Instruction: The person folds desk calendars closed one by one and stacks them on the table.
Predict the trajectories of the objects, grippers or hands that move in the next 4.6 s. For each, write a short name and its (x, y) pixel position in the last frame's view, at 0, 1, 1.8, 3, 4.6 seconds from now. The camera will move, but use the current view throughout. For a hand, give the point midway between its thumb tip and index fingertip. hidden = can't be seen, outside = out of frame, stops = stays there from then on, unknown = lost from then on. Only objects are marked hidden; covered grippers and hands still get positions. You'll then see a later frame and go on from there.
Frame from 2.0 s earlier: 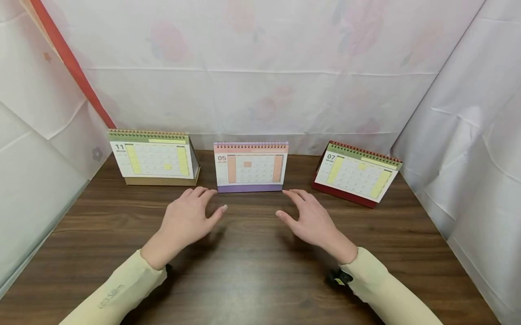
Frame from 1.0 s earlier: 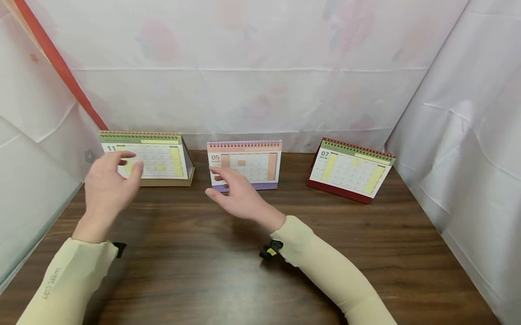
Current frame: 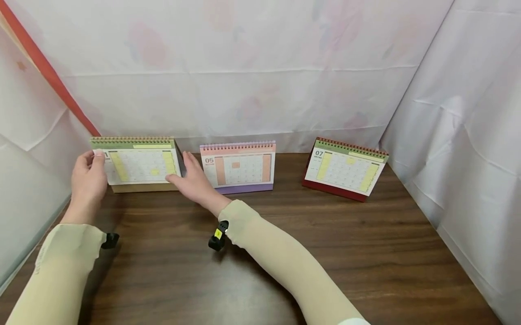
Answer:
white desk calendar with tan base: (138, 165) (137, 171) (136, 176) (133, 167) (123, 177)
left hand: (85, 150) (83, 154) (80, 152) (72, 142) unknown
right hand: (168, 161) (167, 167) (164, 162) (157, 151) (159, 163)

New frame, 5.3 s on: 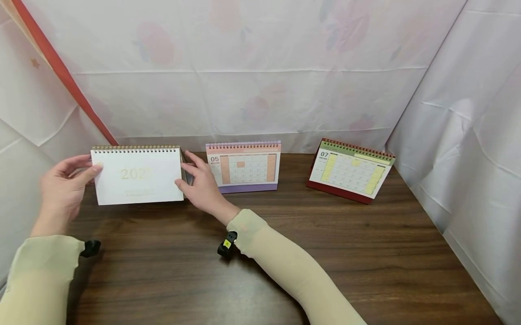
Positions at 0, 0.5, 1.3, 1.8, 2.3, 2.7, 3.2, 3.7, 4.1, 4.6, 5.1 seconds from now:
white desk calendar with tan base: (138, 175) (141, 173) (142, 173) (141, 173) (136, 175) (136, 180) (159, 188) (184, 195) (210, 195) (236, 198) (240, 207)
left hand: (86, 162) (92, 162) (94, 163) (94, 163) (86, 166) (84, 169) (101, 179) (128, 186) (157, 187) (188, 191) (193, 201)
right hand: (170, 172) (173, 170) (172, 168) (172, 169) (172, 170) (177, 173) (199, 179) (223, 186) (248, 186) (273, 195) (276, 204)

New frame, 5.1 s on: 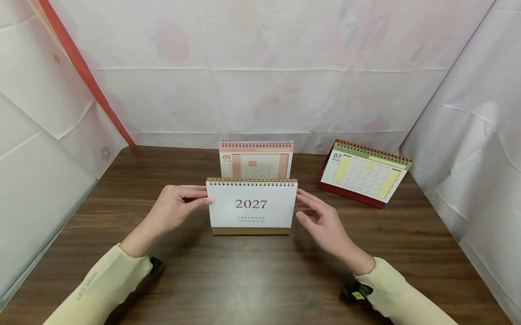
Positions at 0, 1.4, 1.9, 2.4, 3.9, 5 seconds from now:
white desk calendar with tan base: (252, 207) (253, 207) (255, 202) (255, 210) (256, 235) (256, 235)
left hand: (205, 198) (206, 213) (206, 207) (208, 201) (215, 222) (227, 246)
right hand: (288, 205) (287, 220) (289, 213) (289, 207) (285, 228) (270, 253)

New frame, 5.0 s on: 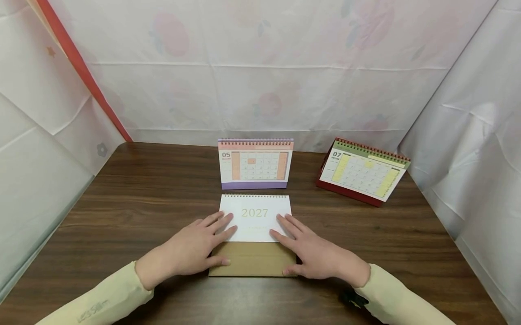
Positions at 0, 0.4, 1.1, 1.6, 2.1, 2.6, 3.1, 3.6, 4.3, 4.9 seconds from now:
white desk calendar with tan base: (255, 234) (255, 234) (255, 234) (255, 234) (255, 234) (256, 232) (252, 233) (226, 232) (180, 226) (156, 224)
left hand: (226, 245) (225, 252) (225, 243) (214, 226) (211, 215) (214, 214) (209, 213) (188, 207) (143, 198) (119, 193)

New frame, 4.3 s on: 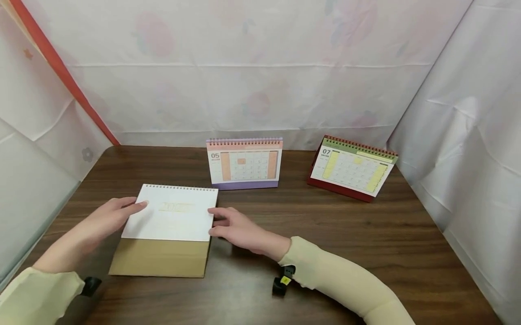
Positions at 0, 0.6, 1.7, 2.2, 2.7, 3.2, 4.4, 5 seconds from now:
white desk calendar with tan base: (169, 229) (145, 228) stops
left hand: (131, 202) (106, 198) (138, 185) (179, 165) (194, 151) (202, 151) (199, 146) (199, 142)
right hand: (199, 222) (172, 217) (189, 207) (227, 171) (273, 143) (275, 148) (276, 145) (277, 141)

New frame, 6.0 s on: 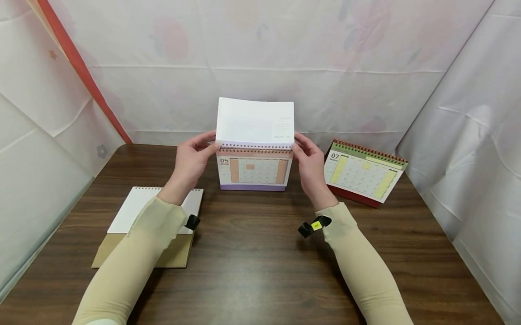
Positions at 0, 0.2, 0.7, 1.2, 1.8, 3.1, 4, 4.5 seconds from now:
purple desk calendar: (255, 160) (255, 159) (255, 158) (255, 165) (254, 169) (254, 166) (255, 166) (259, 182)
left hand: (211, 138) (211, 137) (210, 137) (210, 144) (210, 152) (213, 157) (213, 158) (214, 174)
right hand: (287, 137) (287, 137) (288, 140) (288, 148) (288, 155) (281, 160) (284, 161) (293, 179)

